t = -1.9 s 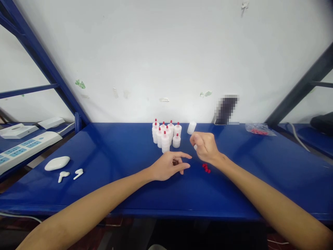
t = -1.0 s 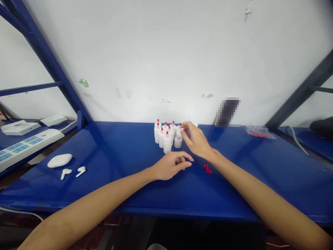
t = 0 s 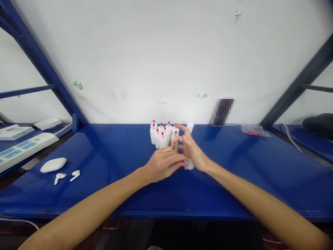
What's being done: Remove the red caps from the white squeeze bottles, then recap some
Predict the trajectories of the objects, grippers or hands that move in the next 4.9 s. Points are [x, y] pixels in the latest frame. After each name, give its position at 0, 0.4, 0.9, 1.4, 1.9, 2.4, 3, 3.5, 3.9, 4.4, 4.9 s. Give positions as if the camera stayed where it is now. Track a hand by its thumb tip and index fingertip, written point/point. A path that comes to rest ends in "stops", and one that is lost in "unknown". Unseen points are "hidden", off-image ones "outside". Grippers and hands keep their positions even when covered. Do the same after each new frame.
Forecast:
stack of white nozzle lids: [190, 128] [190, 128] [190, 128] [190, 128] [190, 128] [190, 128] [190, 128] [190, 128] [190, 128] [189, 128] [194, 135]
white nozzle lid: [190, 164] [181, 150] [179, 148] [176, 154] [172, 159] [176, 149] [187, 130] [176, 130] [174, 134] stops
left hand: [184, 165]/[188, 162] [175, 147]/[174, 142] [172, 140]/[169, 142] [169, 142]/[171, 142] [170, 143]/[168, 136] [168, 140]/[170, 137] [192, 195]/[191, 193] [188, 189]/[190, 195] [185, 183]/[174, 185] [197, 175]/[189, 168] [216, 178]/[197, 169]
right hand: [181, 136]/[175, 126] [180, 145]/[175, 131] [179, 146]/[178, 144] [174, 156]/[175, 152] [174, 162]/[164, 149] [175, 149]/[170, 140] [185, 131]/[185, 122] [180, 134]/[175, 130] [176, 137]/[172, 129] [190, 123]/[191, 117] [188, 125]/[188, 130]

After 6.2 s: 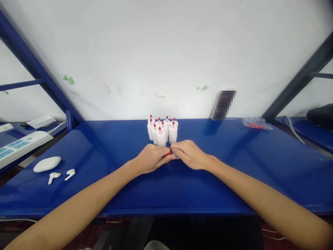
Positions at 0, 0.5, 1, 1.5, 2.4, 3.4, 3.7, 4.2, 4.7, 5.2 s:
bunch of small red caps: [170, 153] [169, 158] hidden hidden hidden [167, 162] hidden hidden hidden hidden
white nozzle lid: hidden hidden hidden [178, 140] [175, 147] hidden hidden [171, 151] stops
white nozzle lid: hidden hidden hidden hidden hidden hidden hidden hidden [176, 140] [174, 147]
left hand: [174, 158]/[163, 161] [174, 161]/[164, 161] [175, 164]/[165, 162] [176, 165]/[162, 165] [176, 164]/[169, 165] [176, 165]/[163, 161] [174, 164]/[163, 162] [176, 163]/[164, 160] [173, 164]/[162, 168] [173, 170]/[161, 166]
right hand: [174, 149]/[178, 157] [168, 159]/[176, 158] [173, 154]/[180, 158] [177, 145]/[176, 141] [174, 150]/[172, 147] [171, 160]/[179, 166] [166, 164]/[177, 165] [174, 153]/[184, 158] [175, 145]/[174, 140] [175, 150]/[175, 142]

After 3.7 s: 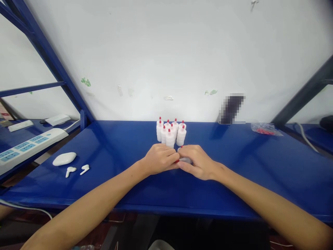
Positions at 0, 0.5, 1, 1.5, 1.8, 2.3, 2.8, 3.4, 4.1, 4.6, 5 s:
stack of white nozzle lids: [185, 160] hidden hidden hidden [190, 165] [188, 160] [188, 152] hidden hidden hidden hidden
bunch of small red caps: hidden hidden hidden hidden [172, 160] [171, 161] [173, 155] [178, 160] [177, 155] hidden hidden
white nozzle lid: hidden hidden [185, 142] [182, 149] [182, 148] [182, 148] [182, 148] [182, 148] [182, 148] [182, 148] hidden
white nozzle lid: hidden hidden hidden hidden hidden hidden hidden hidden hidden [189, 139] [183, 145]
small red cap: hidden hidden [177, 171] [177, 171] [177, 171] [176, 165] [175, 156] hidden hidden [188, 133] [184, 140]
left hand: [184, 165]/[172, 162] [185, 165]/[172, 161] [181, 165]/[169, 169] [181, 172]/[169, 166] [178, 166]/[174, 163] [175, 167]/[173, 163] [175, 160]/[173, 158] [178, 161]/[176, 161] [181, 159]/[180, 155] [179, 157]/[179, 157] [179, 158]/[178, 157]
right hand: [176, 165]/[186, 167] [183, 155]/[193, 160] [184, 146]/[182, 142] [183, 151]/[183, 144] [184, 176]/[184, 172] [178, 167]/[176, 167] [174, 158]/[177, 159] [172, 166]/[180, 160] [187, 150]/[185, 145] [184, 144]/[183, 134] [180, 150]/[180, 143]

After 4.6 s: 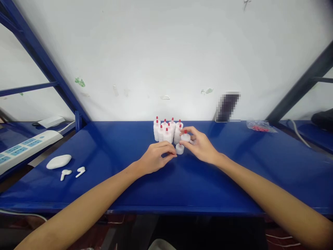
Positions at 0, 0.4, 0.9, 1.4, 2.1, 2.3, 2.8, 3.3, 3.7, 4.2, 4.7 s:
white nozzle lid: [186, 138] [181, 144] [181, 144] [181, 144] [181, 144] [181, 144] [181, 144] [181, 144] hidden hidden hidden
white nozzle lid: hidden hidden [192, 149] [188, 161] [190, 159] [190, 164] [191, 149] [188, 137] [181, 141] hidden hidden
white nozzle lid: hidden hidden hidden hidden hidden hidden hidden [195, 145] [193, 152] [189, 164] [187, 162]
small red cap: hidden hidden hidden [177, 159] [184, 159] [185, 166] [186, 145] [188, 130] [183, 138] hidden hidden
small red cap: [185, 131] [181, 139] [181, 139] [181, 139] [181, 139] [181, 139] [181, 139] [181, 139] hidden hidden hidden
left hand: [176, 156]/[177, 156] [177, 157]/[176, 156] [182, 160]/[177, 156] [185, 165]/[180, 160] [184, 161]/[187, 160] [185, 169]/[184, 166] [181, 157]/[181, 150] [179, 151]/[182, 153] [179, 153]/[183, 154] [184, 164]/[188, 164] [183, 157]/[184, 160]
right hand: [181, 142]/[181, 133] [178, 149]/[178, 141] [189, 138]/[185, 139] [183, 146]/[181, 156] [182, 142]/[183, 151] [179, 148]/[180, 157] [186, 135]/[186, 143] [187, 133]/[185, 135] [183, 139]/[180, 132] [187, 148]/[180, 138] [183, 146]/[172, 140]

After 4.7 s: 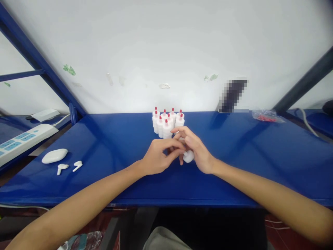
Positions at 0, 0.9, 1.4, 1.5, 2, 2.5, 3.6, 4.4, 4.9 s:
stack of white nozzle lids: [181, 138] [181, 138] [181, 138] [181, 138] [181, 138] [181, 138] [180, 142] [182, 153] [182, 148]
white nozzle lid: hidden hidden [181, 130] [181, 130] [181, 130] [181, 130] [181, 135] [181, 146] [180, 145]
white nozzle lid: [188, 156] [175, 146] [188, 124] [189, 124] [187, 120] [180, 119] stops
small red cap: hidden hidden [182, 124] [182, 124] [182, 124] [182, 124] [181, 129] [182, 140] hidden
left hand: [183, 150]/[184, 153] [172, 135]/[172, 127] [183, 160]/[185, 162] [182, 162]/[186, 165] [183, 162]/[186, 164] [182, 161]/[186, 163] [167, 143]/[170, 133] [181, 153]/[183, 147] [181, 150]/[180, 151]
right hand: [183, 138]/[172, 132] [179, 147]/[170, 136] [190, 125]/[187, 114] [190, 125]/[187, 114] [191, 124]/[184, 119] [186, 129]/[183, 120] [180, 141]/[178, 137] [188, 144]/[185, 140] [180, 140]/[188, 144]

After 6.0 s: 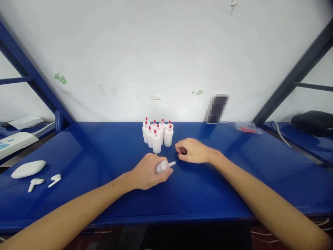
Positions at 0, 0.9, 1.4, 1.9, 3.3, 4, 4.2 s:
stack of white nozzle lids: [162, 167] [159, 161] [165, 162] [161, 157] [162, 161] [160, 156] [160, 159]
white nozzle lid: hidden hidden [167, 160] hidden [166, 159] [185, 130] [188, 135]
white nozzle lid: [165, 165] [179, 142] [186, 137] stops
small red cap: hidden [167, 156] [175, 156] hidden [175, 161] stops
left hand: [173, 169]/[162, 174] [169, 158]/[162, 164] [174, 164]/[173, 160] [168, 157]/[167, 158] [171, 163]/[170, 161] [166, 150]/[167, 157] [164, 150]/[165, 161]
right hand: [182, 155]/[184, 155] [183, 139]/[189, 145] [184, 130]/[190, 137] [166, 151]/[171, 156] [177, 155]/[182, 161] [189, 126]/[192, 133] [189, 128]/[195, 135]

